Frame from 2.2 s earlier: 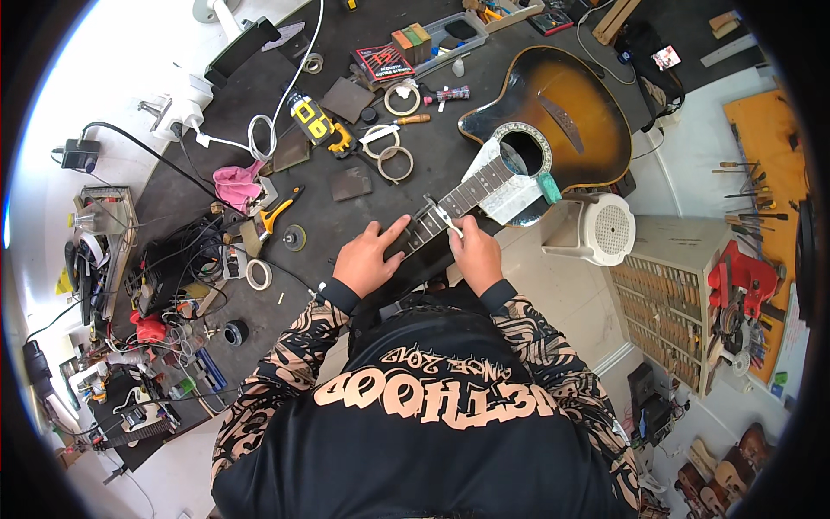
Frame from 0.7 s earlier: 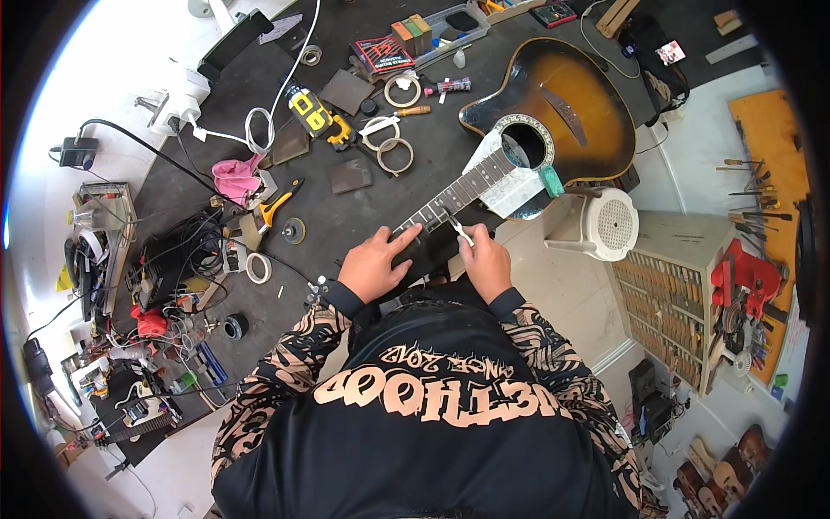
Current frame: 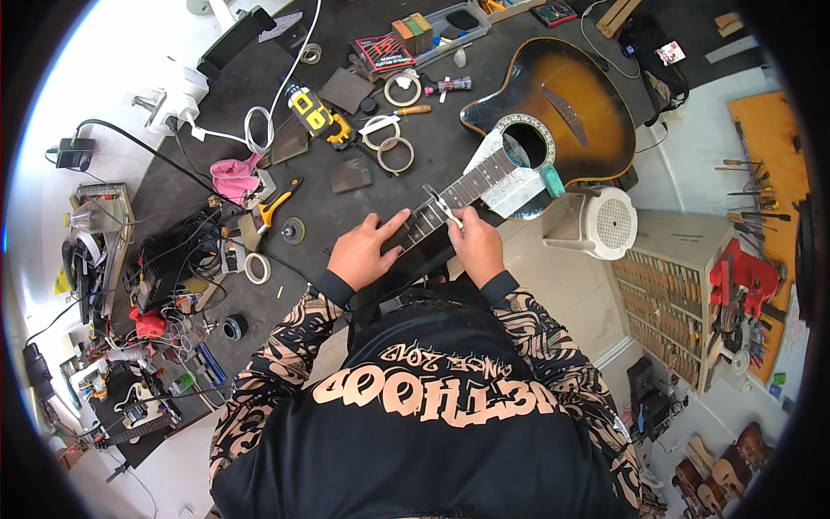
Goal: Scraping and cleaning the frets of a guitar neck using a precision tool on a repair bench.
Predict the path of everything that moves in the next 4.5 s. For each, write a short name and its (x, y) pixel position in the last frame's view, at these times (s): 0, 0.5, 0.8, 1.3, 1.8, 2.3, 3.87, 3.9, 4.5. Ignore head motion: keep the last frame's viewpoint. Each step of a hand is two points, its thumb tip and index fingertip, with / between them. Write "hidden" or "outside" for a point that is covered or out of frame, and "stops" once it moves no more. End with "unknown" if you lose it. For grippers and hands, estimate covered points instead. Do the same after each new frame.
black rotary polishing tool: (397, 230) (398, 230) (399, 232) (407, 242) (409, 244) (408, 242) (405, 288) (404, 291) (378, 295)
metal fret guard with white handle: (447, 211) (449, 212) (450, 214) (456, 224) (458, 228) (457, 226) (434, 210) (428, 209) (424, 194)
green polishing compound block: (552, 182) (552, 182) (552, 182) (552, 182) (552, 182) (552, 182) (456, 230) (452, 231) (443, 211)
left hand: (396, 250)/(406, 209) (396, 252)/(409, 211) (397, 252)/(410, 211) (405, 262)/(419, 222) (407, 265)/(422, 226) (406, 264)/(420, 225) (422, 308)/(400, 257) (421, 309)/(399, 259) (397, 310)/(368, 267)
right hand: (451, 223)/(458, 217) (451, 224)/(457, 217) (452, 225)/(459, 218) (459, 235)/(465, 229) (462, 240)/(469, 233) (460, 238)/(467, 231) (466, 214)/(465, 225) (460, 215)/(459, 226) (457, 208)/(453, 208)

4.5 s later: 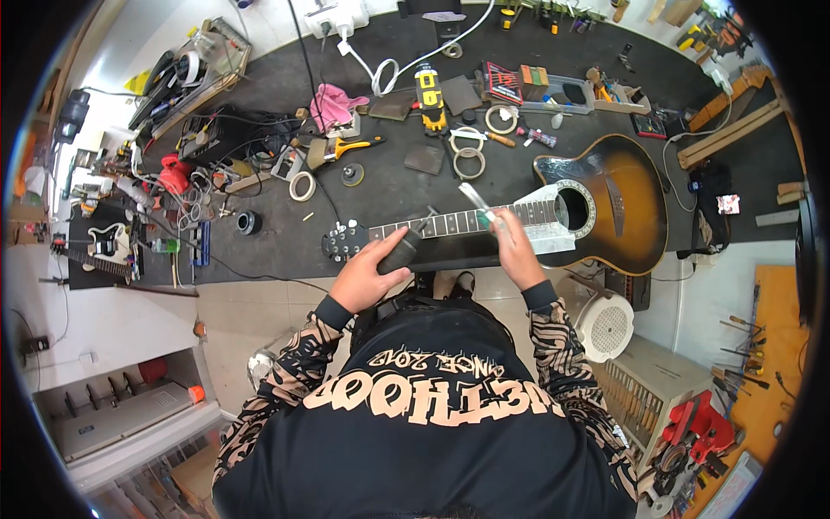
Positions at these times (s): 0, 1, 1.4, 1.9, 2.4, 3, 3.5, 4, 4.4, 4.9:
black rotary polishing tool: (398, 253) (417, 210) (429, 230) (431, 238) (432, 241) (433, 237) (431, 232) (432, 229) (432, 217) (431, 222)
metal fret guard with white handle: (477, 200) (486, 238) (478, 244) (479, 245) (480, 245) (480, 244) (479, 242) (478, 234) stops
green polishing compound block: (485, 219) (576, 242) stops
left hand: (405, 275)/(404, 227) (415, 227)/(434, 187) (418, 245)/(448, 219) (422, 252)/(452, 227) (423, 252)/(453, 229) (423, 251)/(452, 227) (422, 245)/(450, 221) (422, 241)/(450, 215) stops
right hand: (497, 224)/(493, 223) (486, 257)/(494, 256) (474, 258)/(483, 257) (477, 258)/(484, 257) (477, 257)/(484, 257) (477, 255)/(483, 256) (476, 253)/(483, 253) (476, 244)/(483, 245) stops

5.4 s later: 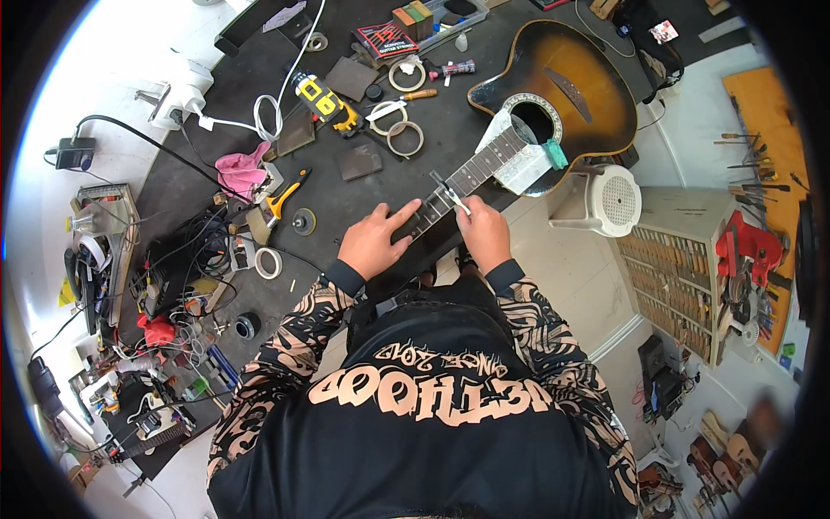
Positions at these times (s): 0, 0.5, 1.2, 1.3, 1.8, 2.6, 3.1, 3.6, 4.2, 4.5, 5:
black rotary polishing tool: (407, 221) (405, 219) (407, 221) (405, 217) (404, 216) (406, 220) (403, 217) (411, 225) (421, 236) stops
metal fret guard with white handle: (455, 199) (455, 197) (457, 198) (455, 198) (457, 198) (455, 196) (455, 197) (459, 200) (466, 209) stops
left hand: (406, 241)/(418, 200) (405, 238)/(416, 197) (407, 240)/(419, 199) (405, 237)/(416, 196) (404, 235)/(414, 193) (406, 239)/(416, 198) (405, 237)/(415, 196) (409, 242)/(421, 202) (417, 252)/(431, 212) stops
right hand: (459, 209)/(465, 205) (460, 208)/(465, 204) (461, 208)/(466, 203) (460, 209)/(465, 203) (461, 209)/(466, 205) (460, 209)/(466, 205) (461, 210)/(466, 206) (463, 211)/(468, 208) (470, 220)/(475, 217) stops

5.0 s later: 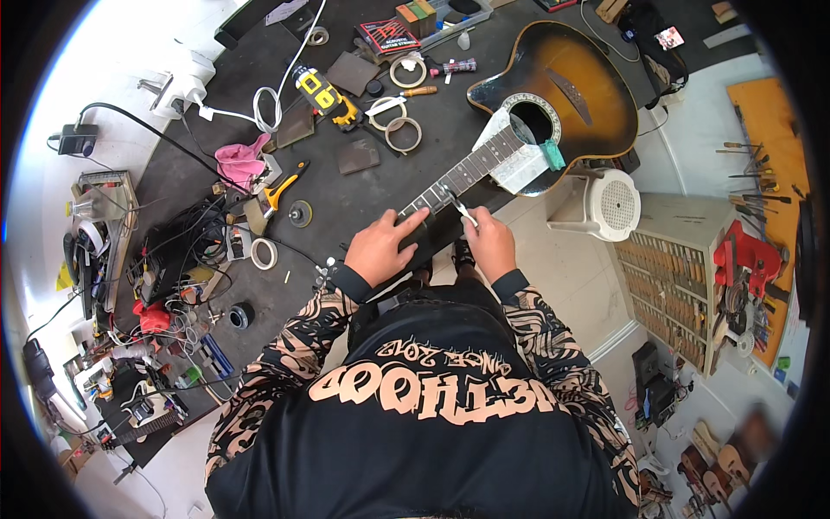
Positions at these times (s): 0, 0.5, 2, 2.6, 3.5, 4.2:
black rotary polishing tool: (415, 231) (404, 218) (393, 221) (410, 232) (412, 234) (406, 226)
left hand: (412, 248)/(426, 210) (405, 238)/(414, 197) (404, 234)/(395, 197) (411, 250)/(419, 211) (412, 251)/(419, 215) (408, 245)/(414, 207)

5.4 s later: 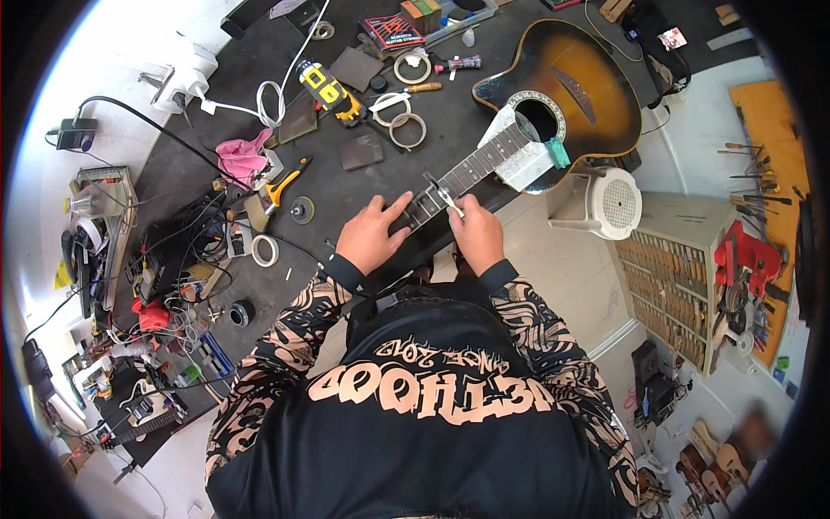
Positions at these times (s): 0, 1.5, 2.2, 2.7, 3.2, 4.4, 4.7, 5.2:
black rotary polishing tool: (401, 215) (402, 215) (402, 215) (403, 216) (412, 225) (405, 237) (406, 236) hidden
metal fret guard with white handle: (447, 199) (448, 198) (446, 198) (451, 204) (456, 210) (450, 220) stops
left hand: (405, 231)/(409, 192) (406, 231)/(410, 191) (406, 232)/(411, 193) (408, 234)/(413, 195) (413, 242)/(422, 205) (407, 252)/(414, 214) (407, 251)/(415, 214) unknown
right hand: (452, 211)/(460, 208) (451, 209)/(459, 206) (451, 209)/(459, 205) (455, 215)/(463, 212) (459, 223)/(468, 219) (453, 232)/(460, 228) stops

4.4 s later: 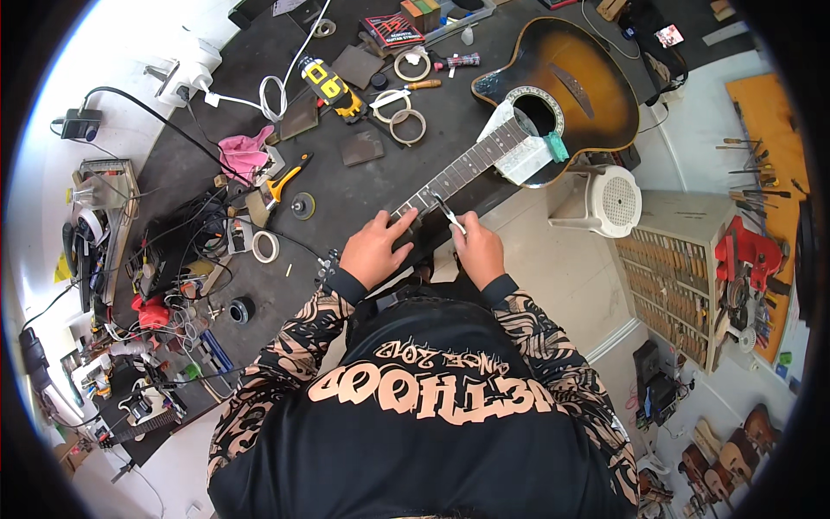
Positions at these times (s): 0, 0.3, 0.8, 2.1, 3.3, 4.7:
black rotary polishing tool: (406, 231) (407, 231) hidden (395, 216) (397, 218) (389, 211)
metal fret guard with white handle: (450, 215) (450, 214) (450, 213) (441, 201) stops
right hand: (453, 227)/(461, 223) (452, 227)/(461, 223) (452, 226)/(461, 223) (445, 213)/(454, 211) stops

